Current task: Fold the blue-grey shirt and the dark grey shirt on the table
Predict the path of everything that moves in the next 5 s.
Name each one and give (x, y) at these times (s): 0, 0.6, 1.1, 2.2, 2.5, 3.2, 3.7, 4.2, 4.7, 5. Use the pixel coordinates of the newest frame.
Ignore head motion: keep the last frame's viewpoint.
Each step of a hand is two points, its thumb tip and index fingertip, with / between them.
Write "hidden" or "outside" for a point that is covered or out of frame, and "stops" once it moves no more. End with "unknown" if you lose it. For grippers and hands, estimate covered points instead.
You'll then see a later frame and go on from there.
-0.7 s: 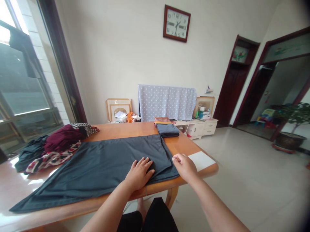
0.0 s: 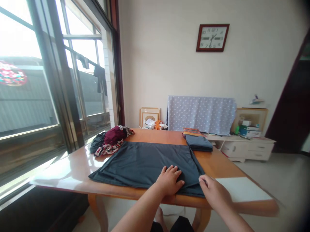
dark grey shirt: (148, 164) (155, 165) (152, 165) (144, 153) (139, 154) (134, 157) (133, 159) (133, 161) (134, 162) (137, 161)
left hand: (185, 183)/(183, 172) (168, 171)/(166, 164) (126, 167)/(124, 163) (117, 164)/(117, 163) (117, 164)/(117, 163) (116, 163)/(117, 162) (117, 163)/(117, 162) (118, 163)/(115, 159) (119, 161)/(113, 157) (118, 161)/(113, 156)
right hand: (202, 180)/(200, 182) (193, 182)/(192, 181) (173, 169)/(174, 172) (117, 145)/(118, 145) (114, 144)/(115, 143) (124, 139)/(124, 140) (124, 142)/(124, 141) (127, 139)/(128, 140) (125, 141)/(125, 141) (130, 139)/(130, 140)

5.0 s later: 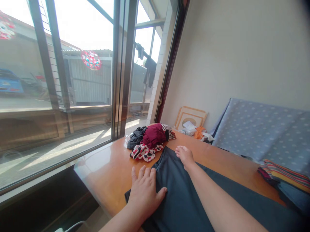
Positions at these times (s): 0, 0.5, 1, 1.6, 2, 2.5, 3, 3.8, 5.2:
dark grey shirt: (191, 197) (216, 221) (220, 228) outside outside outside (227, 224) (207, 209) (181, 194)
left hand: (166, 188)/(157, 170) (163, 191)/(161, 178) (176, 207)/(170, 188) outside outside unknown
right hand: (178, 147)/(176, 148) (205, 184)/(201, 181) outside outside outside unknown

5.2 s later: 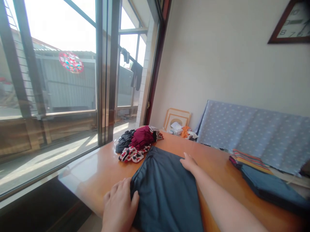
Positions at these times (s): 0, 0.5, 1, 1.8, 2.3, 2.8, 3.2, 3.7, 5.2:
dark grey shirt: (167, 187) (175, 188) (211, 201) (233, 218) (213, 207) (217, 207) (213, 205) (216, 214) (214, 214)
left hand: (135, 192)/(132, 180) (143, 178)/(147, 169) outside/(212, 229) outside (191, 171)/(189, 170) (221, 182)/(214, 181) (221, 188)/(216, 189) (218, 183)/(214, 184) (186, 191)/(179, 180)
right hand: (182, 159)/(183, 153) (202, 171)/(203, 172) (261, 218)/(269, 225) outside (280, 210)/(286, 219) (254, 194)/(253, 194) (248, 192)/(246, 183) (241, 196)/(235, 186) (234, 212)/(226, 191)

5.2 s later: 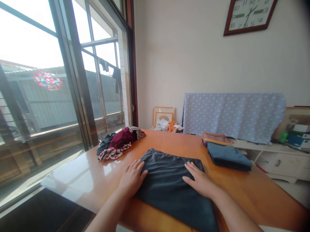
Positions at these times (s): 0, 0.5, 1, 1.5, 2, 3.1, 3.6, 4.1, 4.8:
dark grey shirt: (170, 184) (173, 183) (171, 182) (171, 172) (172, 174) (160, 180) (160, 176) (167, 182) (174, 177)
left hand: (146, 171)/(144, 165) (144, 171)/(140, 170) (133, 178)/(130, 179) (144, 150)/(144, 147) (159, 169)/(152, 169) (146, 172)/(144, 169) (150, 177)/(149, 173) (134, 170)/(133, 172) (149, 160)/(149, 158)
right hand: (185, 179)/(185, 166) (198, 165)/(198, 157) (196, 169)/(196, 158) (201, 175)/(201, 172) (198, 175)/(199, 173) (194, 171)/(195, 176) (188, 164)/(191, 163) (206, 176)/(210, 178) (229, 196)/(233, 208)

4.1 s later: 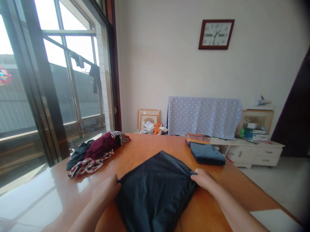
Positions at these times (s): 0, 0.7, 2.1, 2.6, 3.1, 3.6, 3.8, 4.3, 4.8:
dark grey shirt: (156, 190) (163, 184) (159, 187) (157, 187) (158, 187) (157, 187) (158, 187) (160, 188) (161, 185)
left hand: (118, 184)/(117, 185) (136, 169)/(136, 166) (198, 186)/(196, 190) (192, 185)/(190, 187) (193, 186)/(191, 189) (196, 189)/(193, 191) (197, 190)/(194, 193) (206, 201)/(203, 203) (185, 200)/(183, 204)
right hand: (193, 177)/(196, 179) (214, 194)/(217, 204) (221, 197)/(219, 202) (211, 197)/(207, 196) (216, 209)/(210, 194) (213, 203)/(217, 207) (215, 200)/(216, 205) (220, 187)/(212, 191) (216, 204)/(213, 196)

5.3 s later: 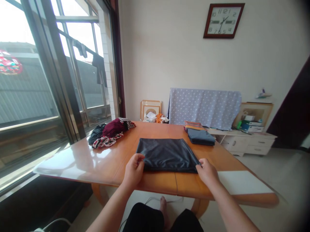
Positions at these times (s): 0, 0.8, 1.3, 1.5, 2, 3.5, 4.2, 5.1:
left hand: (143, 163)/(145, 160) (135, 170)/(137, 166) (137, 171)/(141, 167) (137, 169)/(141, 168) (141, 163)/(139, 165) (156, 152)/(154, 147) (151, 141)/(151, 140) (152, 141)/(148, 138)
right hand: (200, 166)/(200, 162) (200, 166)/(200, 162) (198, 166)/(201, 166) (198, 166)/(200, 170) (200, 162)/(203, 166) (172, 152)/(177, 147) (171, 140)/(174, 137) (181, 144)/(183, 141)

